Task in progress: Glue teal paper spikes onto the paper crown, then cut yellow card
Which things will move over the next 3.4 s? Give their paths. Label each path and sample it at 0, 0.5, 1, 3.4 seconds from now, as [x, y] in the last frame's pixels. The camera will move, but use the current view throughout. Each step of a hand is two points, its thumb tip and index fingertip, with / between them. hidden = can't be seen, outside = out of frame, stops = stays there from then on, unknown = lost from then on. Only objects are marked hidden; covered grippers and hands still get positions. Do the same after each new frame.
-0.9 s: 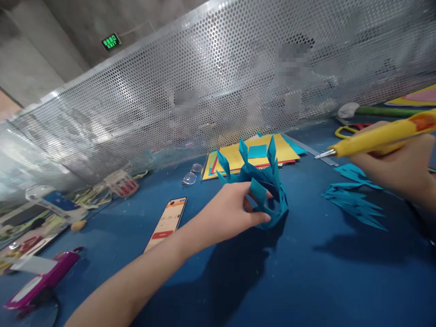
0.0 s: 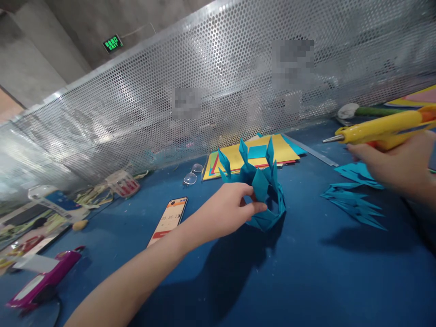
yellow hot glue gun: [385, 128] [387, 127] [386, 127] [411, 115]
teal paper spike: [260, 188] [254, 195] [253, 195] [257, 179]
left hand: [267, 205]/[259, 212] [279, 218]/[265, 204] [279, 224]/[273, 216] [346, 259]/[370, 256]
right hand: [342, 139]/[356, 142] [342, 140]/[356, 144] [345, 141]/[359, 145] [364, 120]/[368, 125]

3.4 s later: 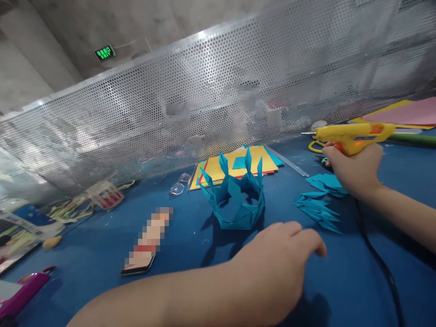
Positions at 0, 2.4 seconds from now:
yellow hot glue gun: [354, 137] [285, 239]
left hand: [301, 262]/[321, 258] [239, 232]/[240, 232]
right hand: [322, 139]/[326, 143] [285, 224]/[270, 208]

